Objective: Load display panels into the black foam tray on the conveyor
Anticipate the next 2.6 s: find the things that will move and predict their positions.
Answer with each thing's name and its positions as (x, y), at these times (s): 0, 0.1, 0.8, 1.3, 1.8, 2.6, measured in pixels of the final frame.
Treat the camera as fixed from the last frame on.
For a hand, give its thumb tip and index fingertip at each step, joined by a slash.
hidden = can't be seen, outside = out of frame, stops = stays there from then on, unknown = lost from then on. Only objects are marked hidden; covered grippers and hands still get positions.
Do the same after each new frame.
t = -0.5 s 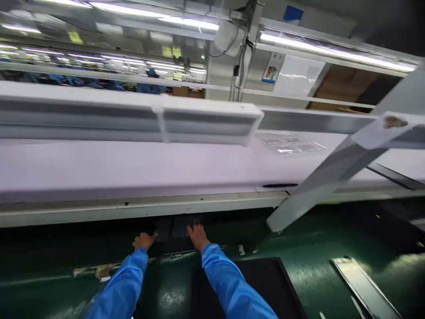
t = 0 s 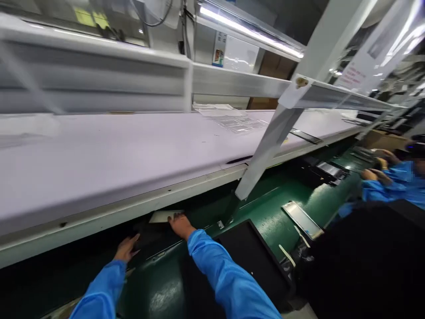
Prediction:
silver-backed display panel: (159, 229) (155, 235) (202, 309) (229, 311) (252, 269) (247, 264)
right hand: (173, 223)/(169, 219) (180, 217)/(174, 213) (234, 293)/(225, 289) outside/(244, 304) (281, 272)/(272, 264) (280, 283)/(273, 267)

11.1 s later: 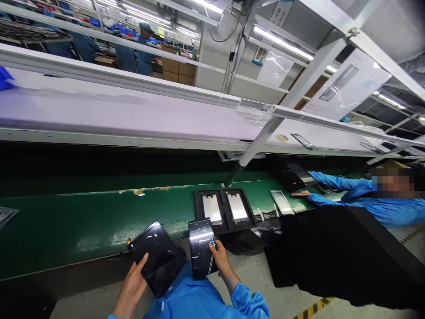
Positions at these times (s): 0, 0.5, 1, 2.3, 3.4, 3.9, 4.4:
glossy black display panel: (203, 246) (246, 214) (238, 208) (240, 203) stops
glossy black display panel: hidden (234, 209) (242, 202) (243, 199) (227, 202) (225, 201) (226, 198)
right hand: (210, 243)/(210, 244) (250, 210)/(249, 212) (244, 209)/(243, 206) (232, 210)/(227, 211) (230, 219)/(228, 217) (219, 209)/(215, 204) (218, 212)/(214, 206)

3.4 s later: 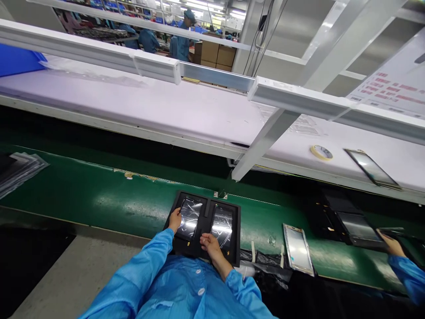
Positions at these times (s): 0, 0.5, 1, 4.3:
glossy black display panel: (189, 219) (186, 216) (190, 213) (117, 222)
left hand: (183, 211)/(182, 209) (183, 209)/(183, 208) (184, 216)/(181, 211) outside
right hand: (201, 240)/(201, 235) (196, 220)/(195, 212) (193, 224)/(195, 214) (24, 236)/(55, 211)

